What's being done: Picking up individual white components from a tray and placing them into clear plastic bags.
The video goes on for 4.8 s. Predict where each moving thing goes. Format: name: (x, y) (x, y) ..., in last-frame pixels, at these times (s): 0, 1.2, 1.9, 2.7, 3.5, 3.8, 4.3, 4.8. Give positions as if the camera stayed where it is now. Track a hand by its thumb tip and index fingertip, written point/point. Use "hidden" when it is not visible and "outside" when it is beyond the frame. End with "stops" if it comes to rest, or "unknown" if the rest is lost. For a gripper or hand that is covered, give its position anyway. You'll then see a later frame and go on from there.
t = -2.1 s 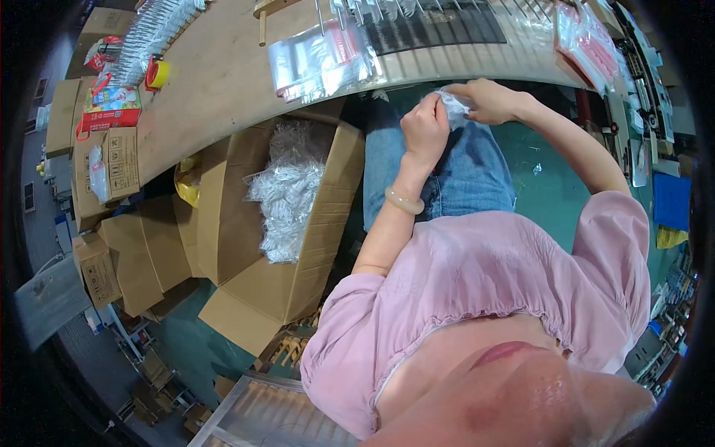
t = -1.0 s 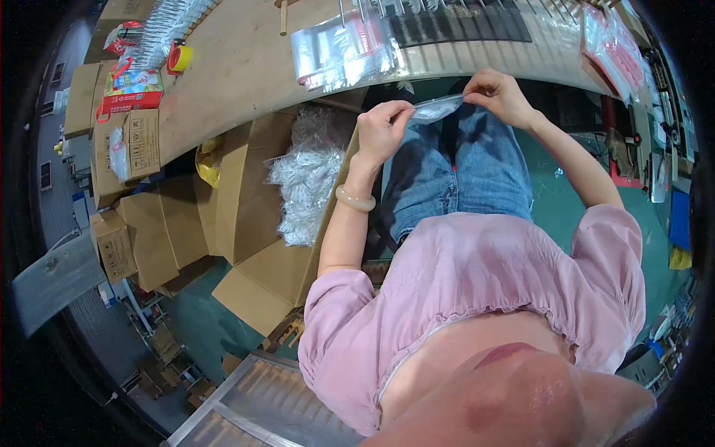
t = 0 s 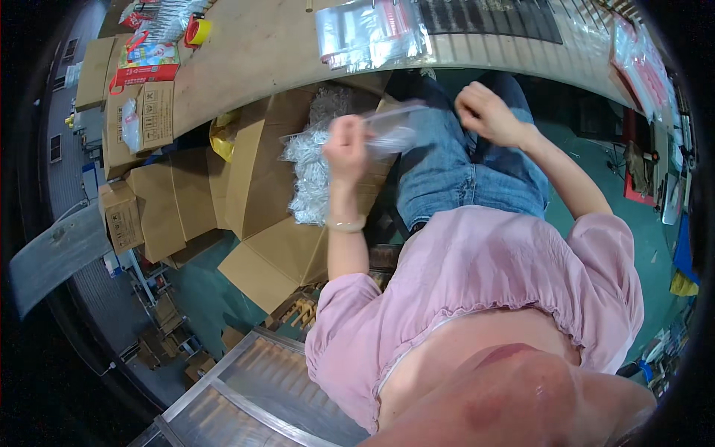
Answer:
clear zip bag: hidden (415, 90) (452, 95) (411, 90) (448, 97) (458, 97) (467, 107) (467, 111)
bunch of white components: hidden hidden hidden outside (466, 103) (471, 97) (472, 105) (467, 110)
left hand: (358, 123)/(359, 122) (432, 103)/(424, 97) (449, 91)/(450, 91) (403, 103)/(400, 102) (444, 99)/(443, 93) (452, 97)/(451, 92) (457, 93)/(456, 87) (458, 104)/(458, 98)
right hand: (464, 112)/(467, 109) (440, 96)/(439, 97) (461, 86)/(461, 78) outside (472, 109)/(454, 91) (480, 113)/(463, 92) (489, 106)/(468, 88) (495, 95)/(483, 91)

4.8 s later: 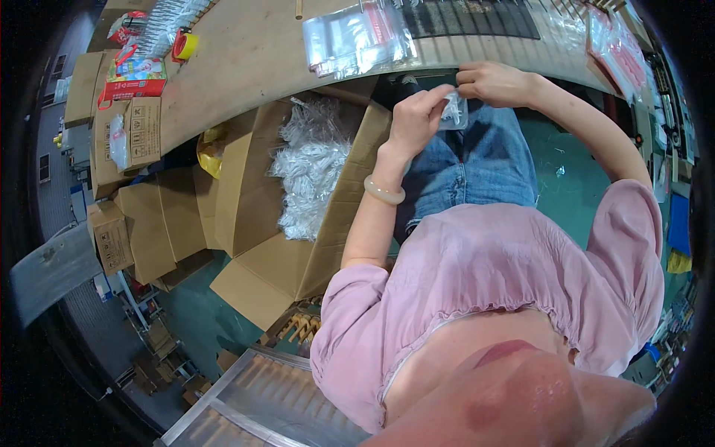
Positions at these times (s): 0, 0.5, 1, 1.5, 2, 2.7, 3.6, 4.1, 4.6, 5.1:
clear zip bag: (452, 112) (437, 99) (422, 121) (419, 133) hidden hidden hidden hidden hidden hidden
bunch of white components: (452, 111) (437, 105) (421, 124) (419, 138) hidden hidden hidden hidden hidden hidden
clear zip bag: hidden hidden hidden hidden hidden (371, 98) (414, 92) (387, 98) (376, 110) (405, 92)
bunch of white components: hidden hidden hidden hidden hidden hidden hidden outside outside (427, 102)
left hand: (443, 105)/(443, 99) (412, 101)/(406, 88) (399, 116)/(401, 113) (401, 129)/(403, 131) (306, 86)/(297, 83) (382, 102)/(379, 97) (397, 89)/(397, 90) (377, 103)/(374, 103) (369, 113)/(366, 111) (399, 97)/(399, 94)
right hand: (479, 94)/(467, 91) (467, 84)/(464, 77) (453, 110)/(454, 107) (428, 127)/(431, 124) (442, 104)/(443, 103) (408, 88)/(408, 90) (426, 91)/(420, 79) outside outside (439, 109)/(417, 91)

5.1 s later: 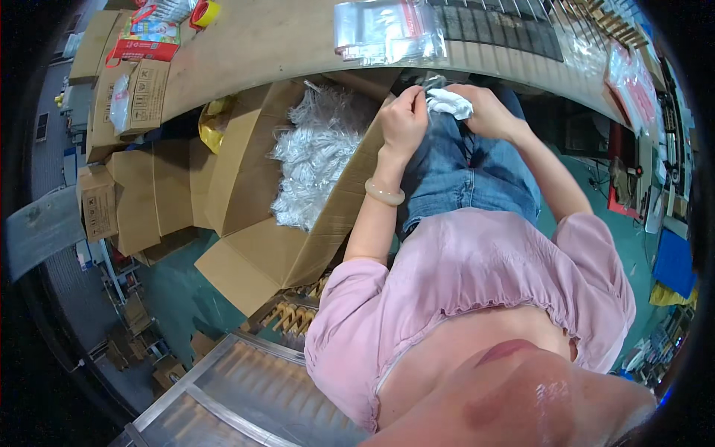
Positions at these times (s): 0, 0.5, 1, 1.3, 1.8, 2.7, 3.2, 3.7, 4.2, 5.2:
clear zip bag: (430, 89) (445, 95) (455, 107) (448, 102) (432, 107) (420, 138) hidden hidden hidden hidden
bunch of white components: (449, 104) (460, 98) (457, 107) (451, 104) (430, 110) (421, 145) hidden hidden hidden hidden
clear zip bag: hidden hidden hidden hidden hidden hidden (381, 30) (382, 76) (395, 81) (433, 90)
left hand: (423, 94)/(423, 91) (441, 89)/(442, 86) (446, 100)/(445, 97) (429, 110)/(428, 100) (410, 104)/(410, 98) (386, 126)/(388, 127) (386, 31)/(377, 27) (394, 79)/(394, 74) (412, 95)/(408, 88) (426, 82)/(426, 84)
right hand: (459, 112)/(442, 91) (475, 109)/(451, 85) (478, 91)/(459, 87) (477, 94)/(469, 89) (466, 101)/(467, 98) (457, 122)/(459, 120) (442, 115)/(444, 113) (430, 79)/(426, 83) (422, 90)/(421, 93) (446, 83)/(444, 72)

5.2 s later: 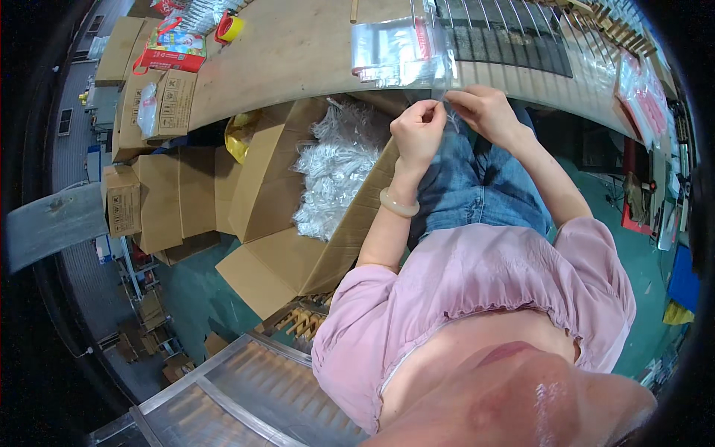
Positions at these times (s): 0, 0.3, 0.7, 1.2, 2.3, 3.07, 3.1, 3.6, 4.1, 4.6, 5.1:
clear zip bag: (445, 110) (411, 108) (405, 127) (401, 118) (383, 100) (322, 43) stops
bunch of white components: hidden hidden (435, 3) (445, 37) (397, 113) (313, 45) stops
wooden rack with metal pins: (494, 10) (494, 10) (494, 10) (494, 10) (494, 10) outside outside (85, 382) outside hidden hidden
left hand: (435, 102)/(435, 105) (393, 104)/(390, 103) (384, 125)/(382, 124) (381, 117)/(381, 115) (346, 80)/(348, 76) (278, 12)/(271, 4) (264, 12)/outside unknown
right hand: (454, 104)/(453, 92) (448, 83)/(448, 54) (409, 22)/(419, 3) (428, 38)/(431, 34) (419, 46)/(414, 37) outside outside outside unknown

